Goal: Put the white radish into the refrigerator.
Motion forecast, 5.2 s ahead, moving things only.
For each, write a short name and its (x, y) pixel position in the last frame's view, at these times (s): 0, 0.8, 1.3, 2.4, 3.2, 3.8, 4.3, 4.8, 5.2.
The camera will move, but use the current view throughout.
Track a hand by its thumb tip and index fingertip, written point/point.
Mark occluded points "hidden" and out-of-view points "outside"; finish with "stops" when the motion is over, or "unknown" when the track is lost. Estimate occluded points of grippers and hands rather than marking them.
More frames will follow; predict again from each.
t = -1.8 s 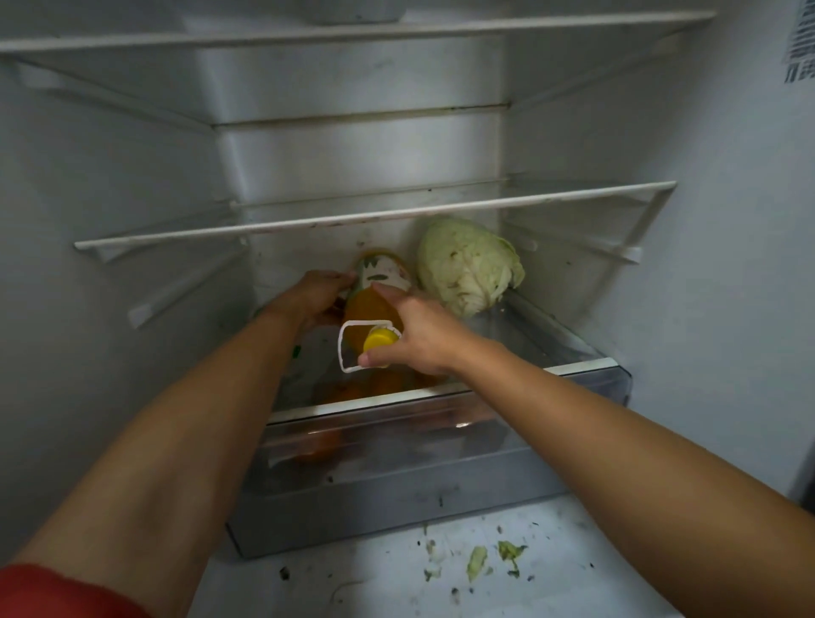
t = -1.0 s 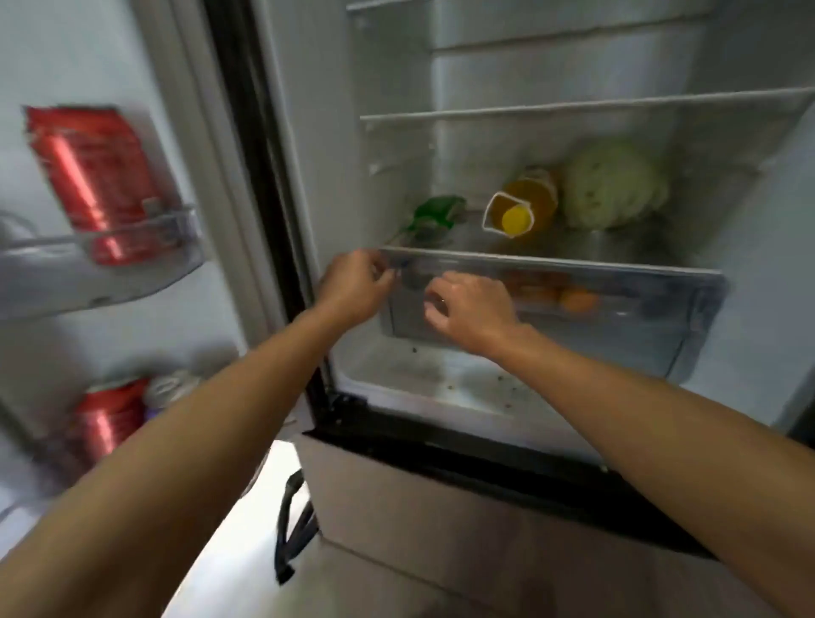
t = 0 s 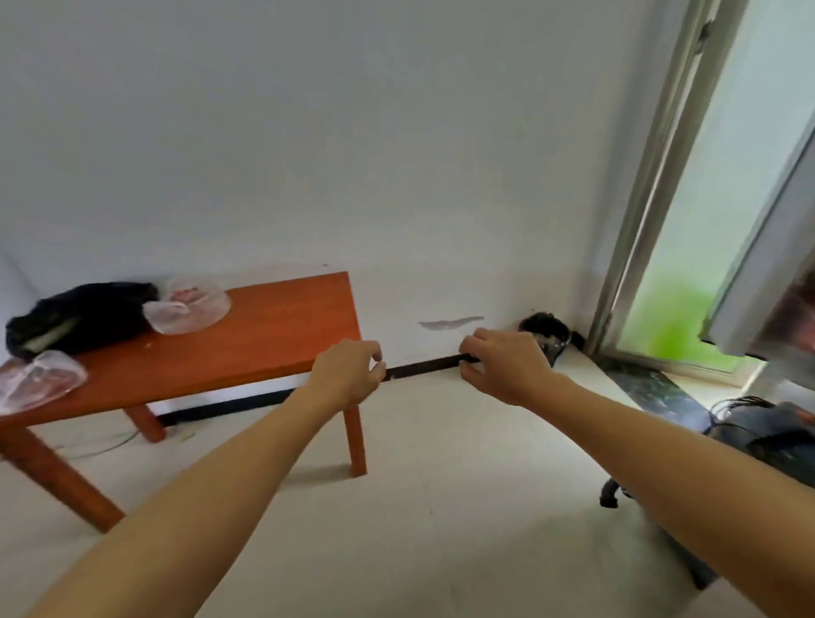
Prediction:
white radish: (48, 336) (48, 336) (48, 336) hidden (46, 341) (85, 327) (102, 341) (91, 331) (80, 312)
black plastic bag: (84, 317) (84, 317) (84, 317) (79, 307) (77, 309) (109, 313) (114, 336) (115, 331) (91, 334)
left hand: (386, 360)/(382, 360) (111, 372)/(109, 377) outside (15, 327)/(13, 307) outside (33, 343)/(57, 325) (39, 346)/(57, 337) (57, 328)/(72, 316) (45, 329)/(50, 324)
right hand: (463, 360)/(465, 351) (174, 327)/(175, 325) (54, 314)/(60, 311) (51, 316)/(59, 316) (21, 337)/(64, 324) (55, 319)/(83, 325) (81, 346)/(112, 323) (74, 335)/(99, 318) (60, 316)/(87, 302)

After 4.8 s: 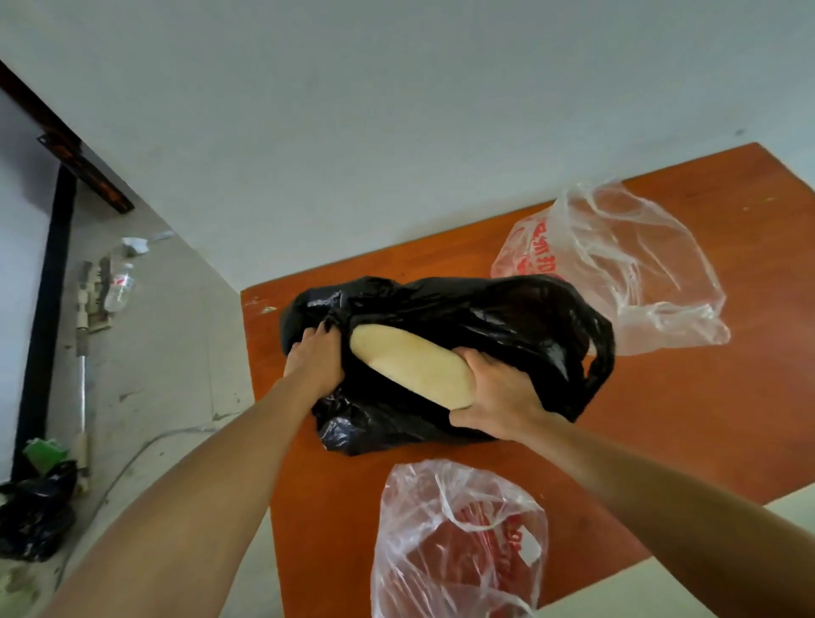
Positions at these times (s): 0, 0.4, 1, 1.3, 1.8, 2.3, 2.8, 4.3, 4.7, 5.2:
white radish: (436, 375) (415, 345) (486, 371) outside hidden hidden hidden hidden hidden hidden
black plastic bag: (448, 350) (424, 374) (406, 406) (406, 406) (406, 406) hidden hidden hidden hidden hidden
left hand: (332, 364)/(332, 324) (332, 385)/(319, 360) (303, 358)/(298, 333) (596, 437)/(588, 401) outside unknown
right hand: (450, 414)/(454, 349) (422, 385)/(433, 320) (492, 434)/(520, 322) outside unknown

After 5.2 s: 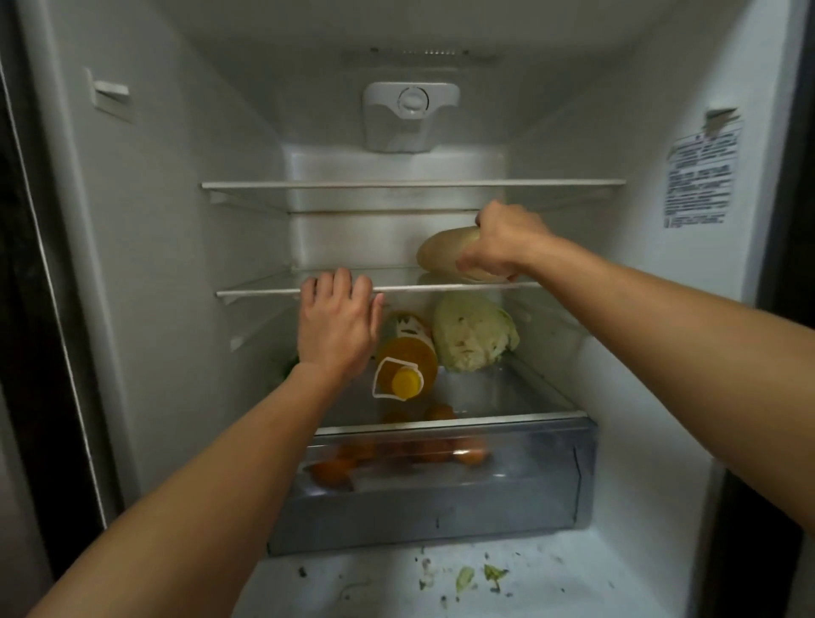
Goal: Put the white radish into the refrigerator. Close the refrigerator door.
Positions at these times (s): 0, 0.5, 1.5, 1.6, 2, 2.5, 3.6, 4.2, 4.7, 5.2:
white radish: (463, 255) (435, 253) (444, 253) stops
refrigerator door with torn white paper: (15, 510) (15, 510) (15, 510) (15, 510) (15, 510) outside (202, 425) (222, 386) (239, 387) (157, 459)
left hand: (378, 294)/(356, 297) (370, 304)/(353, 296) outside unknown
right hand: (456, 262)/(478, 241) (433, 262)/(443, 245) outside outside unknown

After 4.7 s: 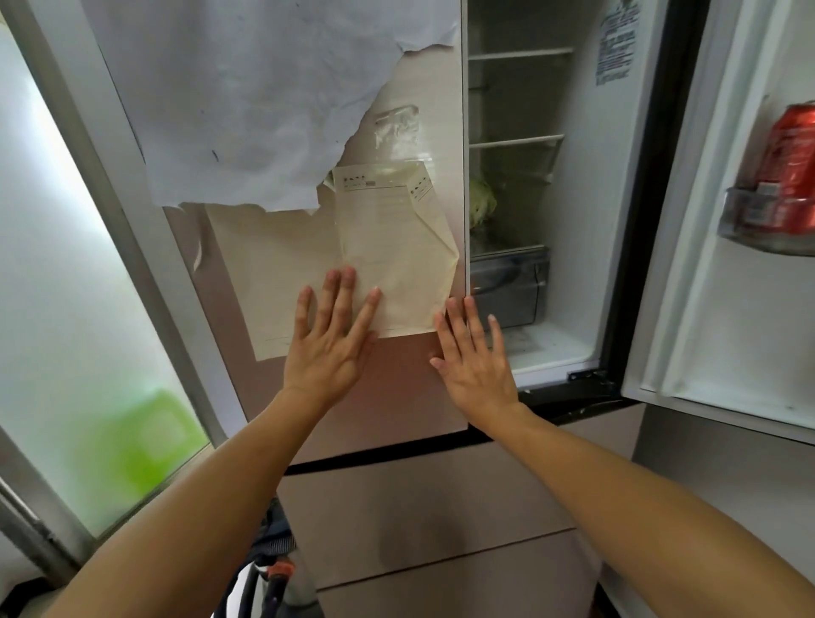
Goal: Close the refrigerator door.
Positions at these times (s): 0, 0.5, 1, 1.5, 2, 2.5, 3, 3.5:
refrigerator door with torn white paper: (325, 210) (318, 220) (360, 194) stops
refrigerator door with cream paper sheet: (739, 217) (739, 217) (739, 217) (811, 162) outside (635, 181) (577, 170) (555, 186)
left hand: (373, 329)/(371, 284) (458, 354)/(457, 334) outside outside outside (622, 308)/(567, 286) (515, 283)/(502, 224) (482, 273)/(468, 223)
right hand: (434, 354)/(447, 308) (543, 386)/(546, 356) outside outside outside (662, 421)/(649, 404) (542, 383)/(536, 332) (513, 368)/(506, 325)

